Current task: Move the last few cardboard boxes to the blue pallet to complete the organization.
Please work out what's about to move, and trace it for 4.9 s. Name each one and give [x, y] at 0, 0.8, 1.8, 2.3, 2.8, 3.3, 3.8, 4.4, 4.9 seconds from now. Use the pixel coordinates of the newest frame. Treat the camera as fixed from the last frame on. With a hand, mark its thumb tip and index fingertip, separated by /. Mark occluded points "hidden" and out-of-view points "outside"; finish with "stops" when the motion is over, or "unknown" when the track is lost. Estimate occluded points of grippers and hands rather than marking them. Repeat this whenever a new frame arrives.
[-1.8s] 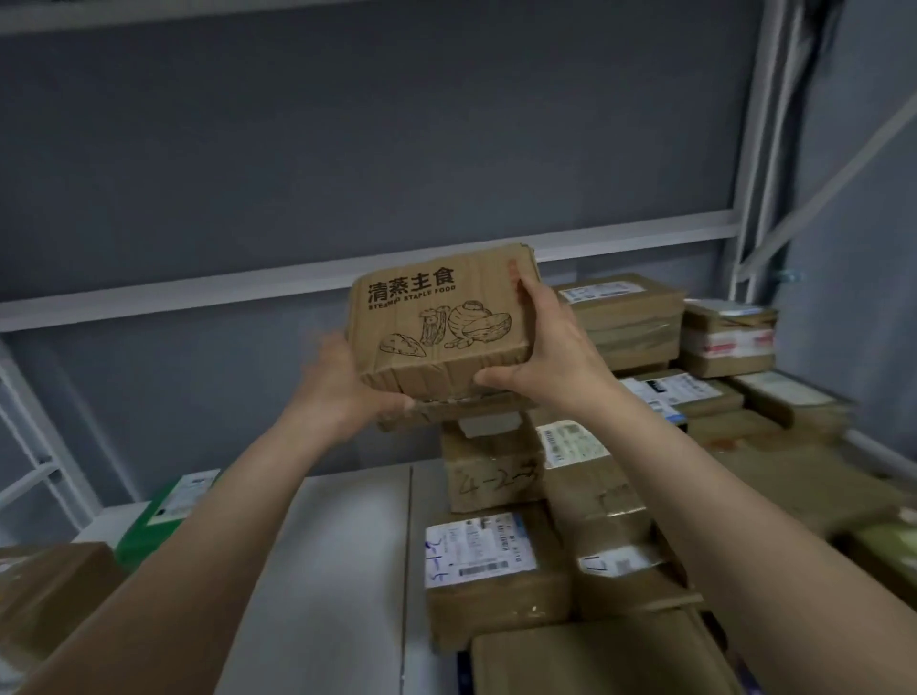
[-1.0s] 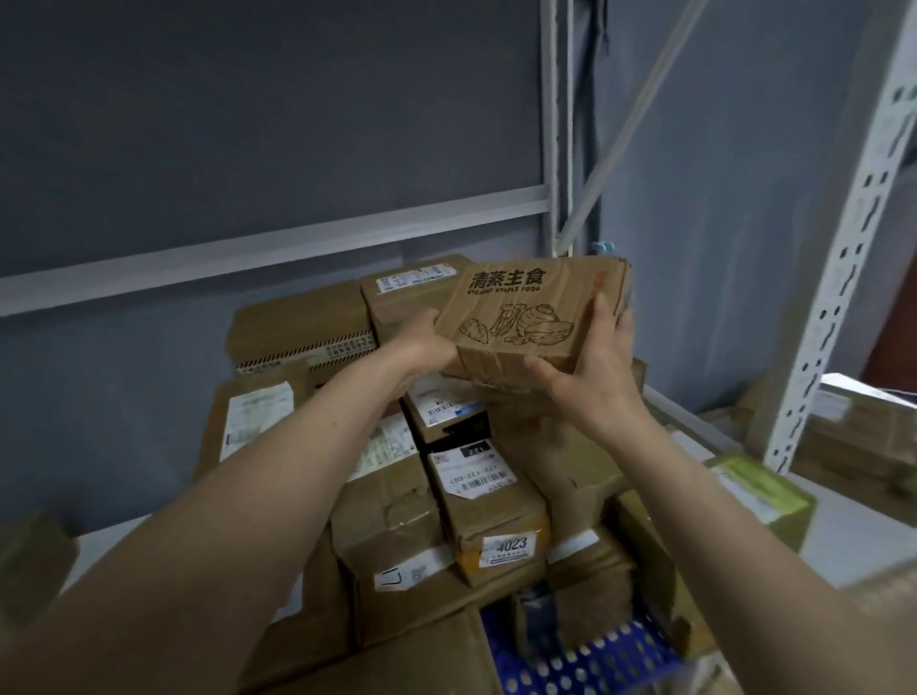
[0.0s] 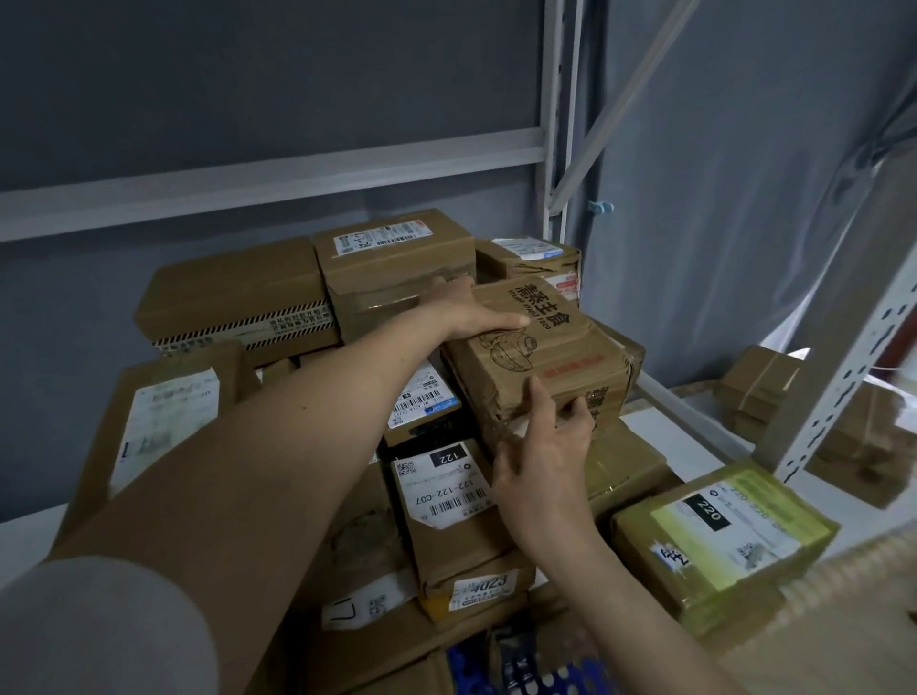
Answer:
left hand: [533, 322]/[471, 290] [362, 367]/[343, 317] outside outside outside outside outside outside outside
right hand: [502, 439]/[537, 368] [365, 424]/[372, 347] outside outside outside outside outside outside outside

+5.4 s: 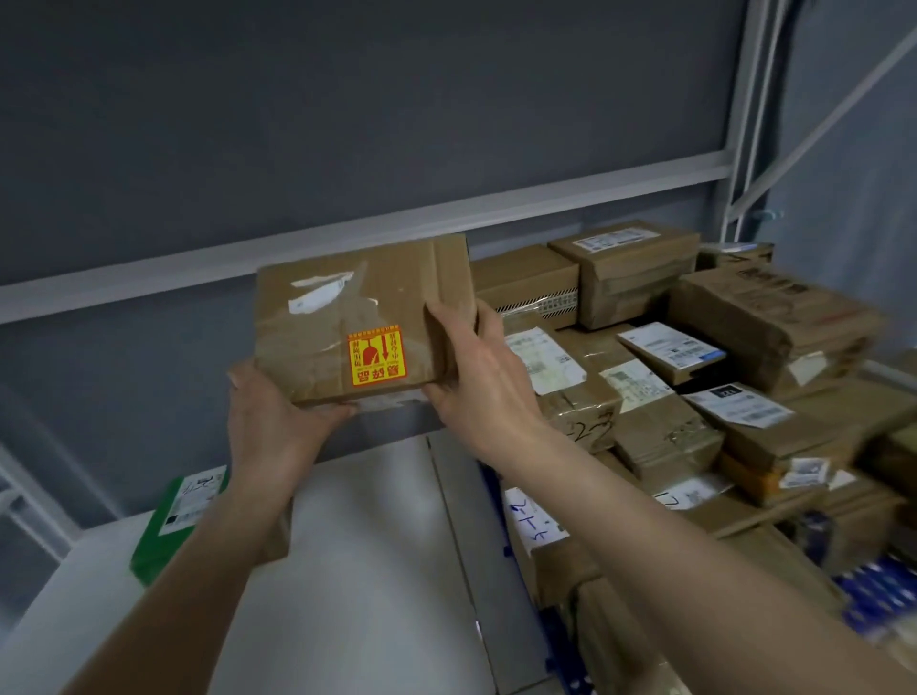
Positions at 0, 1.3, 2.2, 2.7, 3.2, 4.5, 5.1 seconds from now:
cardboard box with yellow fragile sticker: [367, 324] [696, 308] [652, 324] [660, 335] stops
small cardboard box with white 122 label: [277, 533] [277, 533] [277, 533] [277, 533] [277, 533] [277, 533] [267, 494]
left hand: [364, 406]/[279, 357] [591, 329]/[589, 274] [558, 290]/[573, 268] [549, 314]/[560, 285] [439, 416]/[432, 374] [205, 595]/[189, 558] [259, 567]/[260, 557]
right hand: [427, 383]/[432, 296] [726, 367]/[751, 301] [664, 396]/[654, 335] [625, 358]/[631, 332] [471, 422]/[469, 374] [202, 527]/[227, 475] [240, 516]/[250, 480]

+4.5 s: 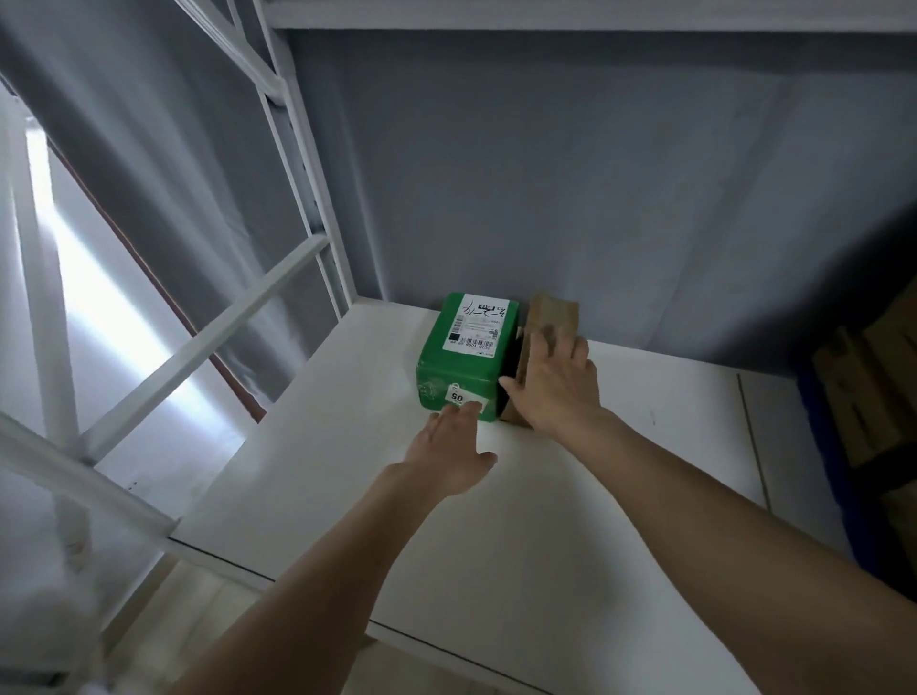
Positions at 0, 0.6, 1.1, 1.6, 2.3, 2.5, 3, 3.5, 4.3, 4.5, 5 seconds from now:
small cardboard box with white 122 label: [545, 351] [547, 358] [565, 368] [629, 383] outside outside hidden hidden hidden hidden hidden
left hand: [494, 450]/[478, 397] [537, 443]/[530, 425] [558, 454]/[552, 429] [632, 478]/[603, 404] outside outside unknown
right hand: [502, 373]/[538, 326] [531, 376]/[548, 339] [568, 383]/[595, 345] [669, 420]/[696, 376] outside outside unknown

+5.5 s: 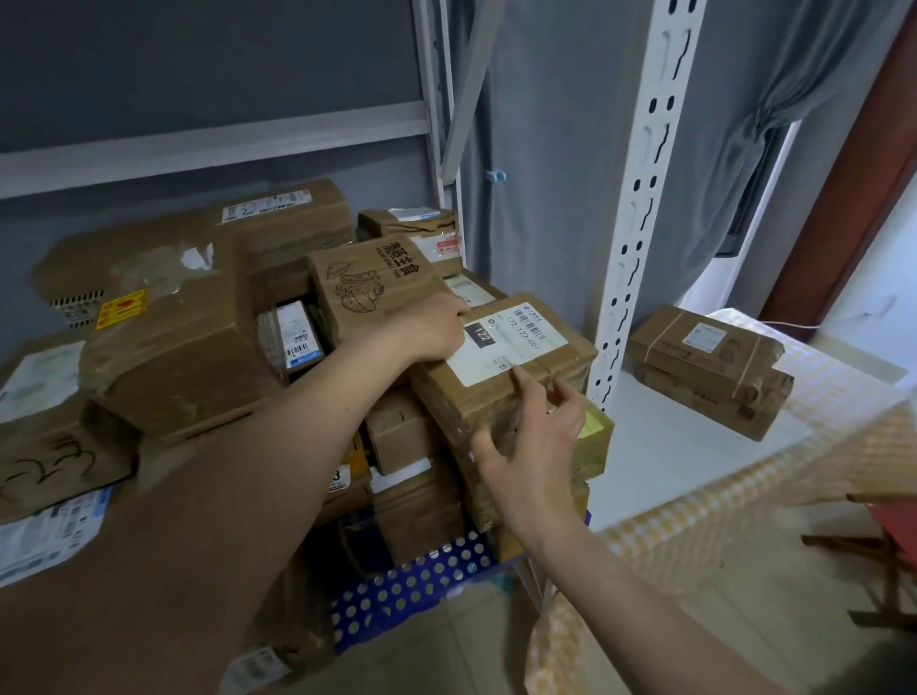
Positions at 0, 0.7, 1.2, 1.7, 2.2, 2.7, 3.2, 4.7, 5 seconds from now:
left hand: [460, 316]/[475, 322] [451, 339]/[454, 316] [176, 450]/[189, 409] outside outside outside outside outside outside
right hand: [477, 423]/[517, 361] [465, 392]/[485, 367] [240, 463]/[241, 389] outside outside outside outside outside outside

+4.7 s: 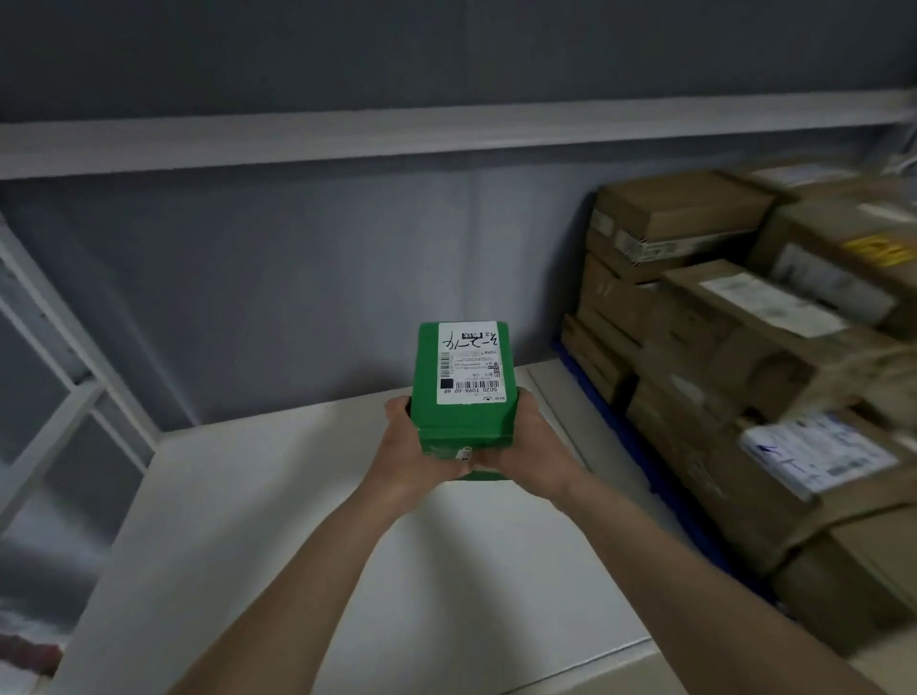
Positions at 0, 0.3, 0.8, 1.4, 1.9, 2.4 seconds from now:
green box with white label: [464, 394] [508, 366] [653, 287] [805, 263] [794, 269] [798, 267]
left hand: [469, 468]/[427, 405] [520, 439]/[470, 376] [734, 367]/[644, 282] [878, 325]/[814, 247] [868, 307]/[806, 242] [845, 305]/[806, 259]
right hand: [455, 463]/[481, 398] [506, 437]/[524, 373] [714, 341]/[723, 254] [916, 283]/outside [906, 275]/[903, 220] outside/[901, 228]

